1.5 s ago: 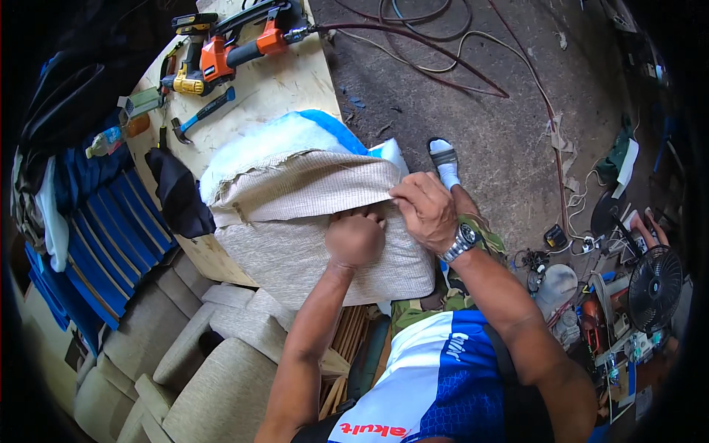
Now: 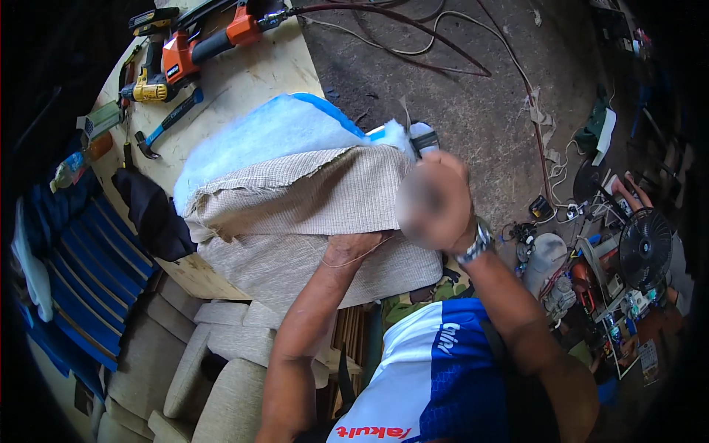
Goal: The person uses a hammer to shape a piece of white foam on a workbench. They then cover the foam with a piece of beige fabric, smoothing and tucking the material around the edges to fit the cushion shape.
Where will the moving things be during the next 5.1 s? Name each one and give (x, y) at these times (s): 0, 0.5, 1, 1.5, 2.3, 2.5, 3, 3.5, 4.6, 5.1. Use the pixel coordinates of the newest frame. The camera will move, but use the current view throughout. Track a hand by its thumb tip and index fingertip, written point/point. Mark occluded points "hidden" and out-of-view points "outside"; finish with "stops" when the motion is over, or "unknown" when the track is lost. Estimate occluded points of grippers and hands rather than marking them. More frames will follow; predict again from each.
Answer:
foam cushion with beige fabric cover: (310, 210) (317, 210) (318, 200) (327, 202) (306, 205) (301, 222) (280, 222) (282, 213) (300, 202) (297, 200)
left hand: (403, 210)/(397, 168) (400, 196)/(391, 157) (414, 182)/(393, 144) (417, 177)/(390, 133) (423, 174)/(395, 125) (399, 185)/(380, 146) (249, 224)/(241, 211) (258, 158)/(253, 143) (322, 196)/(305, 164) (287, 186)/(278, 166)
right hand: (411, 194)/(420, 168) (409, 141)/(402, 132) (390, 122)/(385, 120) (367, 129)/(361, 140) (361, 111)/(371, 138) (370, 107)/(378, 129) (323, 124)/(306, 112) (318, 120)/(303, 113) (299, 90)/(314, 96) (283, 105)/(298, 106)

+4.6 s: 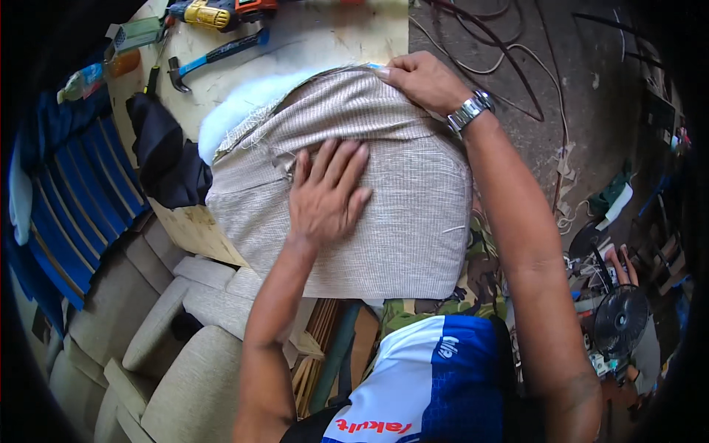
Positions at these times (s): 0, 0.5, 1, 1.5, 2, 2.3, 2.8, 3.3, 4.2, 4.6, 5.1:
foam cushion with beige fabric cover: (343, 188) (346, 186) (350, 186) (345, 194) (313, 193) (334, 189) (360, 202) (326, 184) (327, 175) (334, 175) (332, 178)
left hand: (369, 189)/(359, 150) (338, 168)/(339, 144) (331, 79)/(326, 72) (333, 76)/(314, 69) (293, 278)/(280, 288) (308, 283)/(316, 269) (249, 234)/(239, 230) (331, 160)/(289, 133) (339, 111)/(355, 88) (368, 68)/(365, 66) (381, 70)/(367, 62)
right hand: (379, 73)/(388, 85) (359, 82)/(370, 89) (373, 69)/(376, 82) (360, 69)/(358, 60) (304, 81)/(321, 75) (366, 65)/(381, 67) (499, 140)/(489, 136) (455, 170)/(458, 154) (417, 147)/(426, 117) (420, 100)/(419, 109) (405, 89)/(403, 105)

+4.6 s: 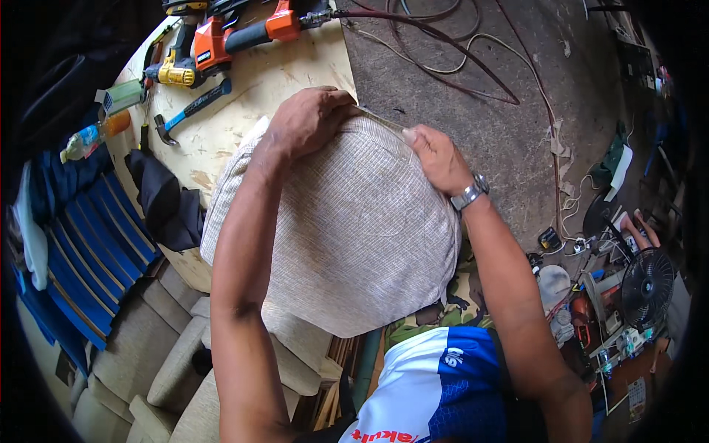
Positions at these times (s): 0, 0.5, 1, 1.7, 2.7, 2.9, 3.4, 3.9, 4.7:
foam cushion with beige fabric cover: (335, 221) (335, 223) (355, 221) (377, 223) (360, 223) (374, 222) (386, 229) (390, 223) (358, 223)
left hand: (350, 110)/(348, 107) (365, 107)/(350, 100) (349, 95)/(333, 91) (435, 188)/(427, 182) (441, 195)/(441, 185) (439, 202)/(435, 188) (433, 201)/(421, 180) (435, 202)/(438, 192) (437, 183)/(425, 174)
right hand: (407, 132)/(409, 141) (392, 122)/(395, 136) (442, 188)/(440, 179) (449, 242)/(451, 228) (442, 225)/(444, 226) (447, 227)/(453, 223) (435, 226)/(434, 222) (437, 237)/(442, 219) (435, 197)/(433, 206)

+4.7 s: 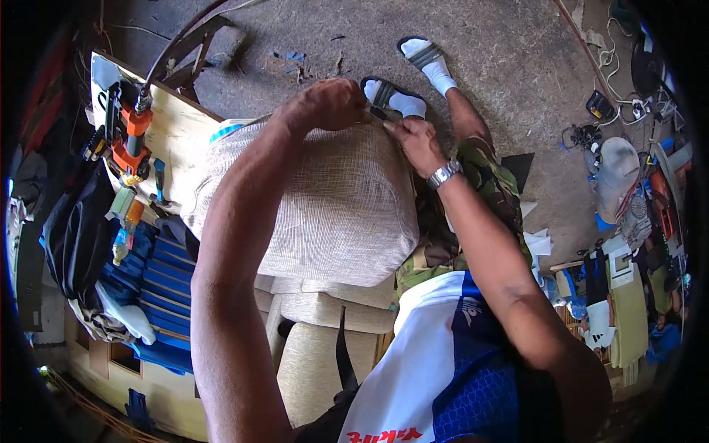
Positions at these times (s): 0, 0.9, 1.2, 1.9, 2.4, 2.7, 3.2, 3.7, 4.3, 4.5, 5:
foam cushion with beige fabric cover: (304, 202) (298, 195) (291, 200) (292, 199) (292, 206) (297, 209) (307, 221) (301, 205) (298, 200) stops
left hand: (369, 116)/(354, 112) (240, 170)/(213, 142) (236, 229)/(199, 214) (396, 254)/(392, 225) (318, 216)/(284, 195) (314, 211)/(279, 188) (310, 217)/(274, 198) (409, 223)/(384, 209) (411, 224)/(380, 211) (403, 213)/(397, 196) (394, 204)/(356, 185)
right hand: (386, 126)/(395, 132) (338, 93)/(353, 116) (342, 92)/(357, 121) (343, 85)/(352, 115) (413, 140)/(393, 150) (408, 140)/(405, 142) (405, 129)/(397, 139) (396, 125)/(388, 136) (393, 138)/(392, 141) (385, 150)/(388, 152) (405, 139)/(409, 135)

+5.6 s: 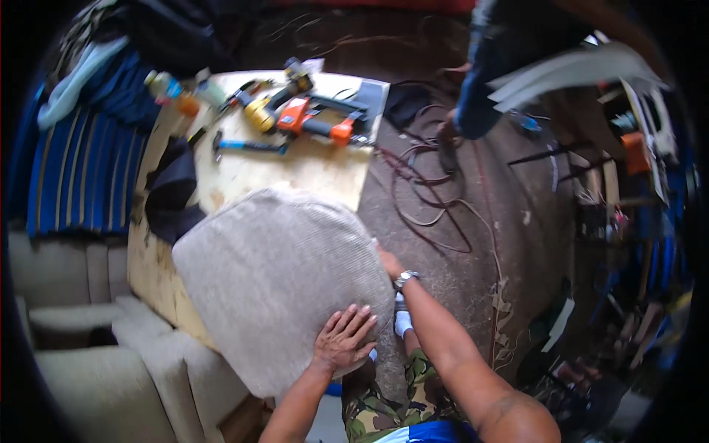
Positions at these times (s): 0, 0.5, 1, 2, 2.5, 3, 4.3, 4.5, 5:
foam cushion with beige fabric cover: (286, 290) (324, 306) (301, 306) (289, 272) (286, 275) (291, 282) (286, 285) (289, 282) (305, 270)
left hand: (373, 345)/(372, 318) (265, 356)/(242, 348) (200, 330)/(208, 333) (343, 289)/(316, 256) (351, 286)/(338, 253) (352, 253)/(345, 251) (363, 264)/(356, 257) (371, 255)/(364, 250) (372, 344)/(382, 333)
right hand: (369, 246)/(365, 249) (431, 315)/(419, 316) (401, 326)/(399, 321) (372, 297)/(370, 293) (372, 291)/(370, 294) (371, 291)/(370, 294) (360, 271)/(355, 278) (364, 271)/(357, 270) (361, 262)/(351, 271)

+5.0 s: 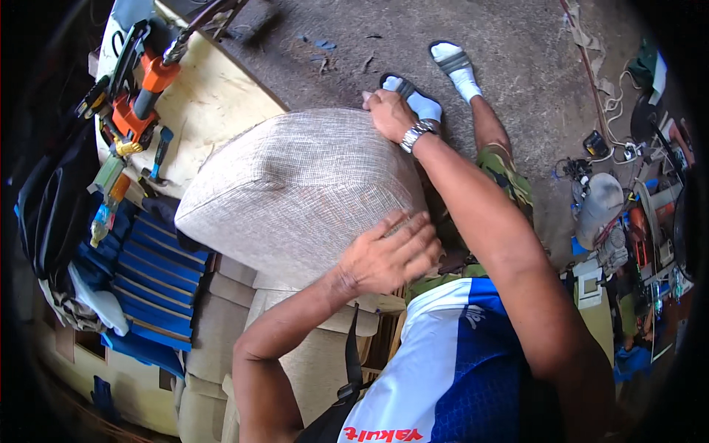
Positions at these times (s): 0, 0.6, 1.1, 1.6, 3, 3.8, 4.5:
foam cushion with beige fabric cover: (305, 197) (313, 202) (296, 214) (329, 215) (335, 215) (343, 191) (314, 243)
left hand: (424, 253)/(432, 233) (379, 146)/(357, 120) (341, 194)/(309, 180) (375, 249)/(336, 237) (232, 188)/(229, 179) (435, 236)/(398, 227) (268, 242)/(274, 233)
right hand: (367, 93)/(367, 106) (394, 118)/(386, 127) (350, 86)/(354, 117) (424, 143)/(424, 143) (358, 92)/(369, 96) (380, 66)/(398, 64) (400, 256)/(383, 251)

